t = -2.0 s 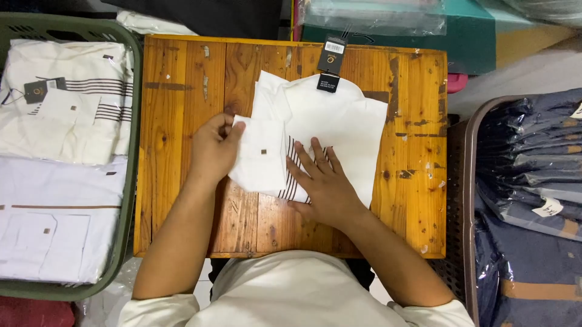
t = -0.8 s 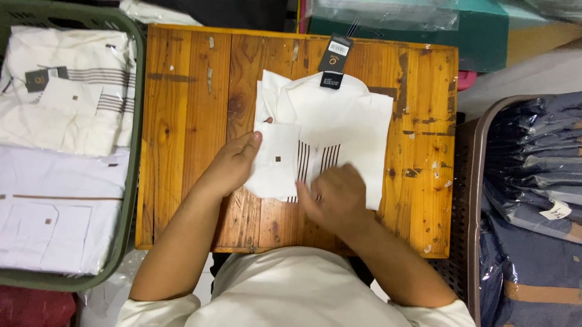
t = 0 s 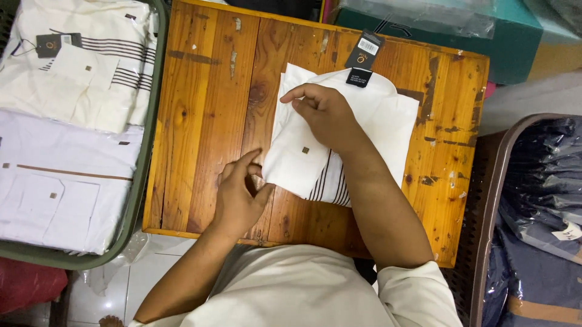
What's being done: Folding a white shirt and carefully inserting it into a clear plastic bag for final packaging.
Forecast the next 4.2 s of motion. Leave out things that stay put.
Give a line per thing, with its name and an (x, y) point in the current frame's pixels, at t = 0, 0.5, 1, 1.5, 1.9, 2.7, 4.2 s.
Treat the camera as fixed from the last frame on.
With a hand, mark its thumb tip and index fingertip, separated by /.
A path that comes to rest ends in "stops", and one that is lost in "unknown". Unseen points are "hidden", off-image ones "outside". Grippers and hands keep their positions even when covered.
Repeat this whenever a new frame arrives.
white shirt with dark stripes and hang tag: (340, 138) (340, 138) (341, 138) (341, 141) (340, 144) (338, 145) (334, 161)
left hand: (271, 188)/(258, 150) (264, 164)/(271, 159) (272, 182)/(266, 188) (275, 167)/(269, 160) (289, 186)/(264, 140) (311, 169)/(307, 134) (351, 197)/(358, 157)
right hand: (296, 106)/(284, 103) (303, 105)/(290, 100) (292, 107)/(279, 77) (284, 111)/(280, 94) (288, 111)/(284, 97) (342, 170)/(354, 140) (411, 28)/(432, 15)

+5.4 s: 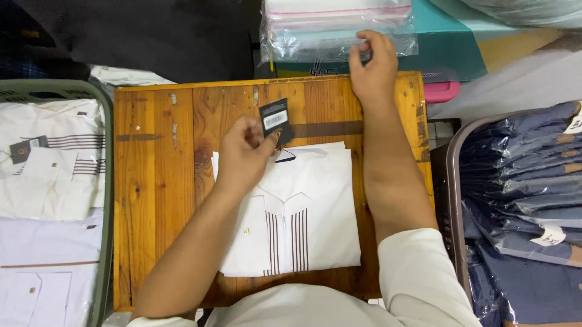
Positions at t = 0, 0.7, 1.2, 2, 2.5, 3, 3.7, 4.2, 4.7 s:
left hand: (274, 136)/(260, 139) (274, 234)/(282, 236) (282, 248)/(299, 247) unknown
right hand: (355, 48)/(357, 36) (304, 211)/(302, 196) (304, 210)/(297, 215) (300, 209)/(312, 218) (300, 209)/(309, 220) (334, 104)/(335, 104) (347, 48)/(351, 43) (355, 34)/(356, 31) (340, 47)/(338, 35)

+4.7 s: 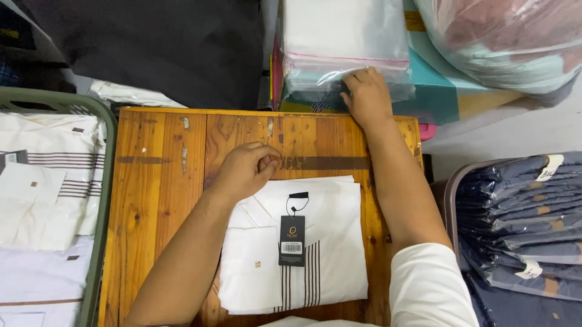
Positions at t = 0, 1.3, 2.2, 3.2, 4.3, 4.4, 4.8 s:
clear plastic bag: (346, 47) (347, 48) (346, 44) (334, 212) (333, 215) (338, 219) (345, 164)
left hand: (275, 164)/(280, 158) (277, 165)/(283, 157) (276, 165)/(281, 161) (277, 264)/(287, 255) (290, 276)/(289, 256) (294, 268)/(290, 249) (273, 233)/(283, 216)
right hand: (346, 93)/(346, 82) (345, 70)/(347, 49) (346, 100)/(346, 102) (377, 186)/(383, 178) (409, 152)/(437, 138) (390, 192)/(388, 175) (354, 246)/(344, 232)

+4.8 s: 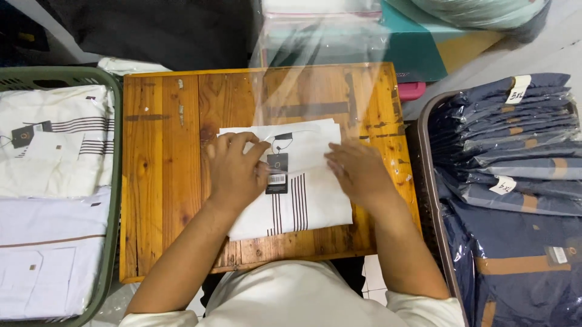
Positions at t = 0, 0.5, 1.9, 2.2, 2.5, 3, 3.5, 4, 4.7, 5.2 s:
white shirt with dark stripes and hang tag: (286, 179) (286, 179) (286, 179) (286, 179) (286, 179) (286, 179) (284, 180) (283, 183) (284, 191) (280, 194)
clear plastic bag: (316, 95) (301, 99) (272, 59) (286, 60) (290, 63) (288, 65) (303, 77) (307, 84) (297, 84) (305, 89)
left hand: (261, 164)/(267, 148) (232, 161)/(241, 155) (215, 128)/(214, 126) (224, 123)/(224, 119) (229, 120)/(232, 121) (216, 114)/(225, 111) (228, 132)/(236, 127) (222, 125)/(236, 122) (237, 125)/(244, 133) (272, 152)/(255, 139)
right hand: (331, 167)/(323, 158) (324, 157)/(318, 132) (312, 109)/(312, 102) (328, 105)/(328, 104) (336, 120)/(341, 117) (334, 113)/(335, 112) (336, 126)/(339, 123) (340, 128)/(350, 129) (318, 139)/(335, 132) (301, 152)/(314, 139)

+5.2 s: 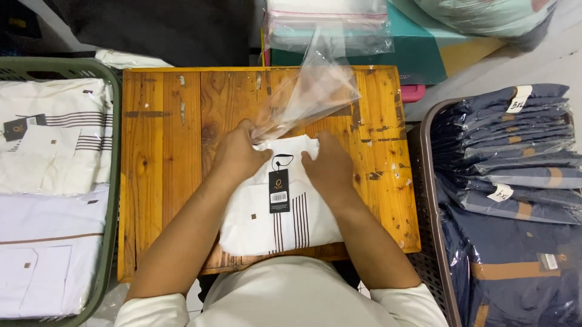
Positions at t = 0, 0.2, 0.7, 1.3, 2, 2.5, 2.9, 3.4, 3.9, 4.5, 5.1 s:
white shirt with dark stripes and hang tag: (283, 196) (281, 196) (282, 200) (294, 208) (300, 199) (294, 179) (288, 174) (280, 172) (283, 169) (285, 170) (281, 168)
clear plastic bag: (311, 91) (313, 89) (319, 89) (320, 87) (329, 99) (316, 96) (299, 86) (301, 86) (307, 89) (296, 82) (278, 77)
left hand: (275, 154)/(258, 139) (279, 142)/(265, 138) (265, 139)/(268, 146) (262, 137)/(269, 137) (282, 134)/(280, 134) (278, 150)/(286, 140) (245, 149)/(261, 140) (260, 126)/(248, 116) (259, 146)/(244, 119) (249, 145)/(249, 127) (245, 145)/(244, 123)
right hand: (305, 154)/(317, 141) (291, 154)/(305, 146) (253, 172)/(284, 161) (291, 179)/(299, 179) (297, 170)/(308, 168) (290, 144)/(300, 140) (278, 133)/(300, 120) (279, 143)/(317, 116) (320, 157)/(327, 142) (302, 75)/(301, 74) (325, 84)/(338, 56)

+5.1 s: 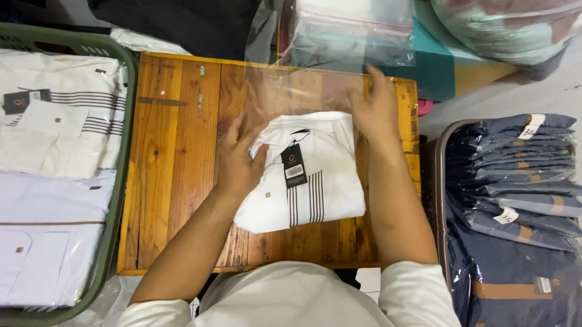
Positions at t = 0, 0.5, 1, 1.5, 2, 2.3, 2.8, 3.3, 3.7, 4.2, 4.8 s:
white shirt with dark stripes and hang tag: (301, 173) (303, 172) (302, 172) (307, 176) (302, 176) (302, 180) (301, 192) (309, 199) stops
clear plastic bag: (305, 80) (309, 84) (313, 89) (332, 101) (331, 97) (325, 98) (311, 102) (343, 116) (338, 119) stops
left hand: (264, 145)/(266, 123) (260, 136)/(262, 115) (257, 135)/(255, 129) (265, 125)/(261, 134) (263, 118)/(253, 115) (268, 148)/(261, 119) (261, 123)/(263, 124) (278, 156)/(266, 107) (273, 155)/(262, 133) (267, 145)/(263, 142) (273, 182)/(254, 137)
right hand: (350, 91)/(365, 65) (342, 126)/(370, 114) (337, 133)/(371, 113) (342, 154)/(375, 132) (345, 137)/(350, 143) (340, 144)/(351, 123) (337, 146)/(356, 123) (363, 160)/(382, 148) (299, 185)/(315, 158) (295, 168)/(293, 161) (281, 173)/(273, 158)

